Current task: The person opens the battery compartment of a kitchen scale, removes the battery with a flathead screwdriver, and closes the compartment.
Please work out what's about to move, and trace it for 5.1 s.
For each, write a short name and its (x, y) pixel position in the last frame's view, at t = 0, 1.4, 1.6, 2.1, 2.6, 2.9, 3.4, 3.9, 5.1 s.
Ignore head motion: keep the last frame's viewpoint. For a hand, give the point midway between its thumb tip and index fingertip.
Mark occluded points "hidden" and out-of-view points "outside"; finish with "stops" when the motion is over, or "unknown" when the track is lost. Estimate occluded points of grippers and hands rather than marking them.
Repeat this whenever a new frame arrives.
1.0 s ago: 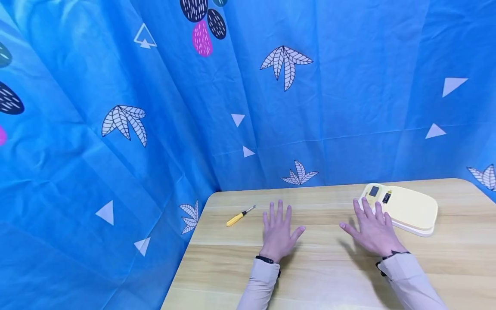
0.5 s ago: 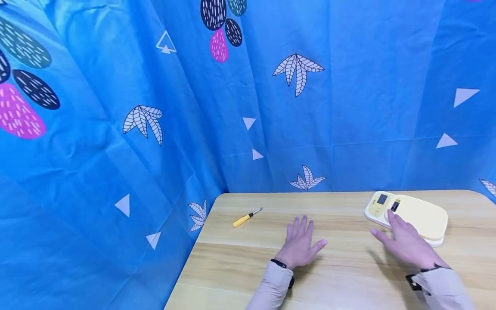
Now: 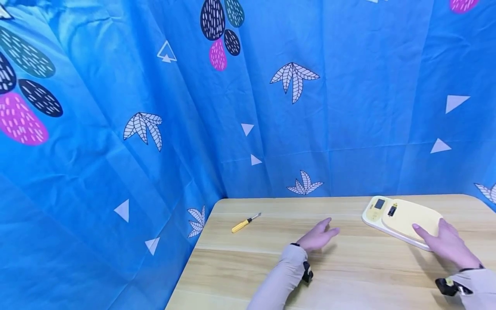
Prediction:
yellow and white kitchen scale: (403, 221) (405, 222) (404, 223) (399, 229) (398, 229) (398, 230) (387, 233) (371, 239) (365, 245)
left hand: (332, 224) (372, 220) (371, 221) (366, 225) (364, 221) (364, 224) (358, 234) (351, 254) (329, 231)
right hand: (426, 222) (435, 232) (434, 233) (429, 236) (432, 233) (429, 235) (418, 234) (397, 233) (396, 252)

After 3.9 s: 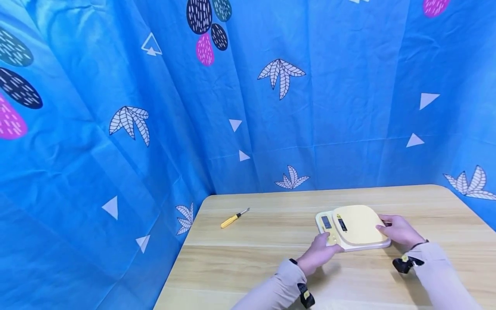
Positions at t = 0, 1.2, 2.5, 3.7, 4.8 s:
yellow and white kitchen scale: (353, 228) (348, 234) (325, 244) (319, 248) (319, 247)
left hand: (335, 243) (315, 222) (301, 258) (286, 250) (293, 239)
right hand: (376, 221) (376, 239) (343, 226) (340, 233) (337, 240)

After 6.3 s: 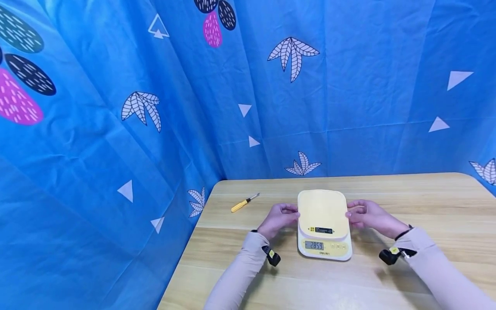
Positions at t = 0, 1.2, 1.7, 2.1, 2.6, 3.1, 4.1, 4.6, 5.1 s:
yellow and white kitchen scale: (324, 225) (323, 215) (325, 227) (325, 233) (324, 239) stops
left hand: (297, 213) (295, 217) (296, 232) (295, 242) (295, 250) (296, 253) (298, 235) (293, 211) (300, 208)
right hand: (345, 213) (348, 222) (353, 235) (356, 243) (351, 252) (351, 257) (352, 238) (358, 243) (353, 254)

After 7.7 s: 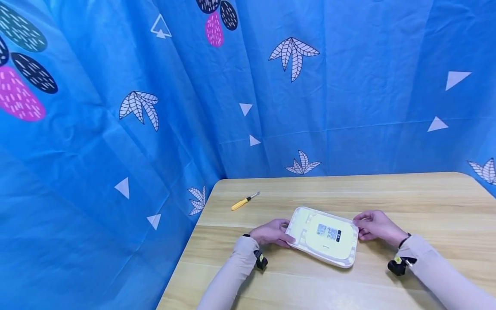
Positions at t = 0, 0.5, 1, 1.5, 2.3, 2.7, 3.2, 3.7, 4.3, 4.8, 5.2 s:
left hand: (292, 234) (290, 222) stops
right hand: (353, 224) (355, 231) (353, 235) (351, 228) (350, 227) (350, 223) (340, 221) (328, 237) (329, 243) stops

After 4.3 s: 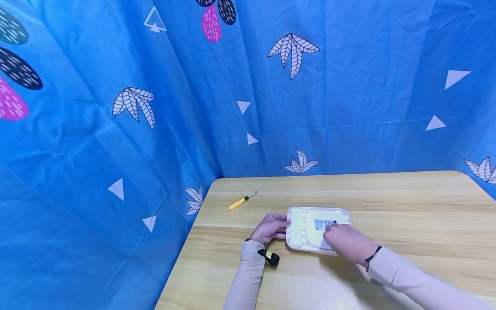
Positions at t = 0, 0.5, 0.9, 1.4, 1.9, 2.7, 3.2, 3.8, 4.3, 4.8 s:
small white battery cover: hidden hidden hidden hidden hidden hidden (328, 228) (347, 221) (363, 225) (371, 236)
right hand: (330, 243) (331, 245) (330, 244) (328, 244) (328, 240) (330, 233) (331, 227) (351, 219) (366, 225) (375, 237)

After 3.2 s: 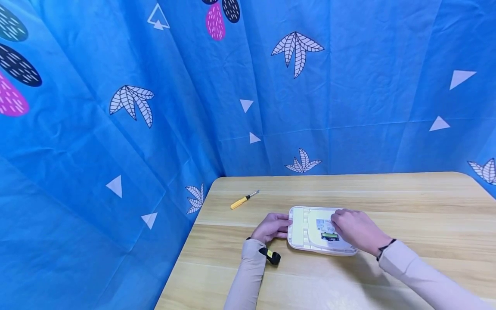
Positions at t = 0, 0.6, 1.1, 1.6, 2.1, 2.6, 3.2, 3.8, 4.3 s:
small white battery cover: (330, 227) (350, 221) (365, 225) (373, 236) (374, 243) stops
right hand: (333, 227) (354, 219) (368, 226) (377, 237) (381, 245) (381, 248) (380, 248) (366, 233) (316, 204)

